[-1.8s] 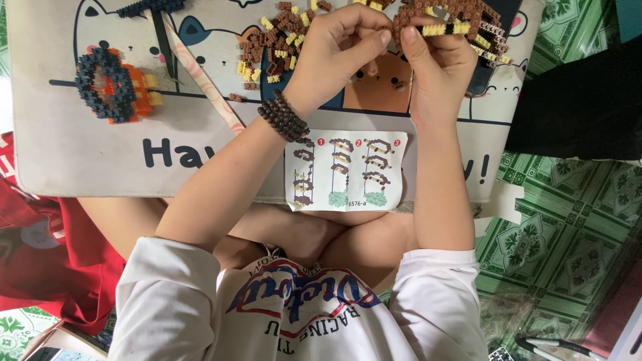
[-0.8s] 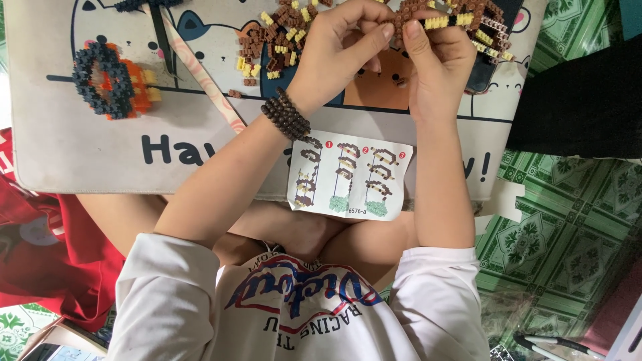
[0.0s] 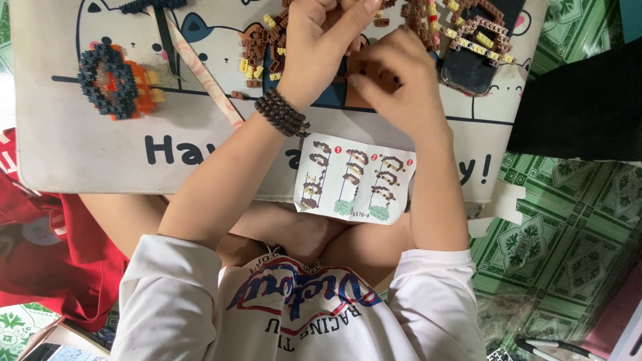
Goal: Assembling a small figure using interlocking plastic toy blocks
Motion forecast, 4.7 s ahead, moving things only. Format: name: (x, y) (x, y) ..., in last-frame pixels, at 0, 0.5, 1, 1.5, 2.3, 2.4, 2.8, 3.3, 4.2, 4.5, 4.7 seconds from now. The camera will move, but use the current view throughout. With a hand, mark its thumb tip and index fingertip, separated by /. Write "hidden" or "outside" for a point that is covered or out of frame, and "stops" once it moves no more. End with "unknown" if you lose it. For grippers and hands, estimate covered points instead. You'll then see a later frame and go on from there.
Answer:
brown and yellow block ring assembly: (386, 4) outside (397, 149) outside outside outside outside outside outside stops
paper instruction sheet: (355, 179) (355, 179) (329, 176) (302, 129) (305, 120) stops
left hand: (368, 3)/(356, 33) (367, 6)/(377, 5) (360, 156)/(355, 160) outside (385, 37)/(349, 34) (386, 38)/(349, 36) (391, 35)/(394, 11) (381, 28)/(386, 14) (376, 19)/(386, 2) (382, 27)/(385, 4) (384, 27)/(386, 5)
right hand: (354, 74)/(354, 66) (373, 50)/(372, 56) (407, 24)/(406, 14) (442, 17)/(449, 0) (418, 31)/(432, 15) (418, 30)/(432, 14) (417, 33)/(431, 16) (429, 24)/(440, 9) (411, 37)/(417, 27) (409, 36)/(418, 23) (405, 38)/(414, 25)

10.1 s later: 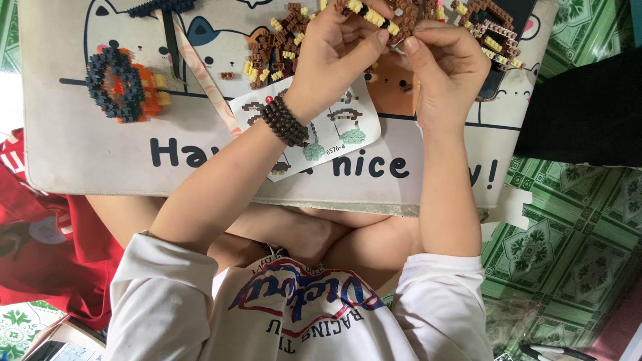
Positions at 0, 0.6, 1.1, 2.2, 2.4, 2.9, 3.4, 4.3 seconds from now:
brown and yellow block ring assembly: (376, 12) (379, 13) (374, 7) (400, 7) (401, 7) (405, 4) (403, 1) (407, 7)
left hand: (386, 32)/(386, 20) (386, 34)/(386, 20) (388, 34)/(381, 15) (373, 33)/(381, 23) (360, 13)/outside (379, 21)/outside (373, 15)/outside (381, 23)/outside
right hand: (410, 40)/(418, 42) (412, 40)/(419, 36) (414, 37)/(427, 25) (449, 27)/(459, 15) (456, 25)/(470, 13) (464, 23)/(466, 11) (459, 27)/(464, 9) (437, 34)/outside

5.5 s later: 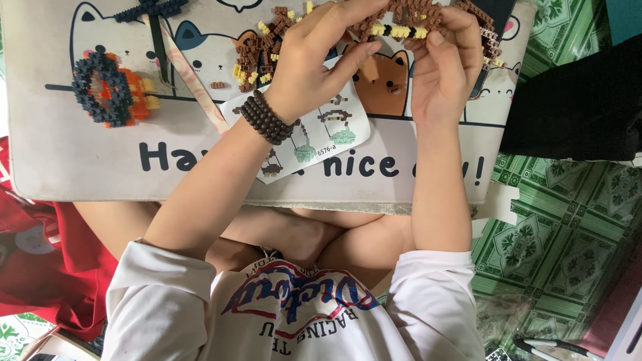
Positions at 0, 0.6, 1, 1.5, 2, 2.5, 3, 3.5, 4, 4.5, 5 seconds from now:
brown and yellow block ring assembly: (399, 20) (396, 17) (396, 17) (396, 19) (394, 15) (379, 15) (377, 12) (400, 2) (455, 1) outside outside
left hand: (377, 39)/(380, 5) (370, 35)/outside (370, 34)/(364, 4) (369, 30)/outside (367, 31)/outside (379, 42)/outside (378, 37)/outside (360, 17)/outside (370, 60)/(365, 55) (368, 53)/(362, 52) (340, 42)/(354, 32)
right hand: (434, 37)/(439, 18) (431, 41)/(453, 3) (429, 41)/(450, 10) (432, 38)/(448, 8) (430, 41)/(446, 6) (408, 41)/(424, 6) (420, 37)/(422, 3) (433, 30)/outside (457, 25)/outside (449, 27)/outside (452, 27)/outside

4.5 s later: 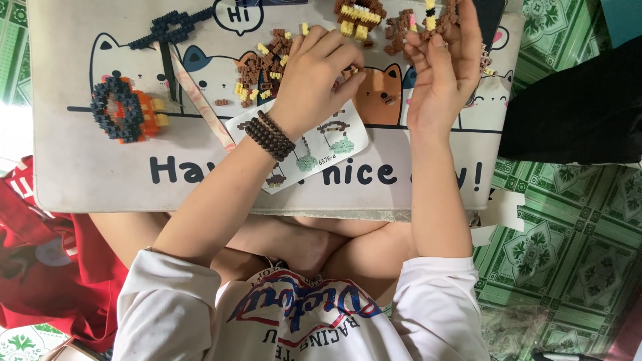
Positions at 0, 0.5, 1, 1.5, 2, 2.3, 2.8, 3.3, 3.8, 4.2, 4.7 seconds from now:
brown and yellow block ring assembly: (437, 14) (440, 13) (437, 7) (410, 9) (306, 55) (298, 60) (298, 61) outside (353, 19) (355, 29) (342, 32)
paper instruction sheet: (301, 139) (301, 139) (296, 135) (285, 151) (294, 174) (301, 177) (301, 177) (310, 158) (304, 155) (304, 155) (310, 147)
left hand: (360, 69)/(354, 69) (334, 60)/(345, 51) (297, 26)/(312, 26) (356, 80)/(355, 76) (270, 92)/(266, 86) (266, 87)/(265, 89) (435, 127)/(450, 125) (398, 103)/(413, 104) (357, 61)/(366, 60) (290, 42)/(289, 40) (274, 37)/(258, 46)
right hand: (435, 42)/(465, 7) (438, 42)/(459, 13) (437, 45)/(456, 17) (424, 47)/(438, 17) (345, 78)/(342, 54) (341, 81)/(336, 57) (333, 89)/(330, 57) (434, 40)/(430, 46) (392, 57)/(394, 53) (379, 55)/(382, 54) (370, 61)/(366, 48)

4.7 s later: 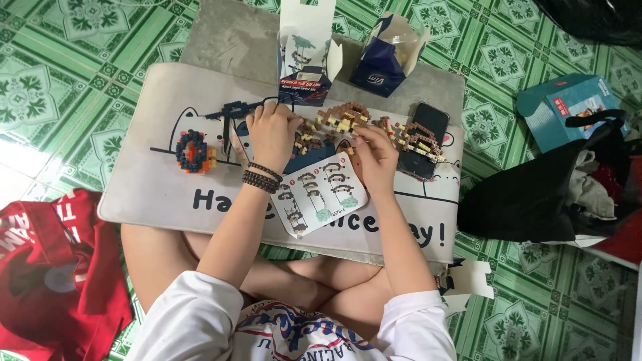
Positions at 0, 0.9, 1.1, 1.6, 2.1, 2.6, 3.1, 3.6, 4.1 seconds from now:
brown and yellow block ring assembly: (344, 119) (352, 118) (349, 118) (355, 113) stops
left hand: (300, 119)/(289, 123) (353, 139)/(356, 133) (356, 137)/(355, 132) (356, 131)/(357, 127) stops
right hand: (361, 137)/(358, 130) (371, 137)/(377, 122) (367, 136)/(375, 121) (368, 139)/(378, 124) (369, 141)/(378, 128) stops

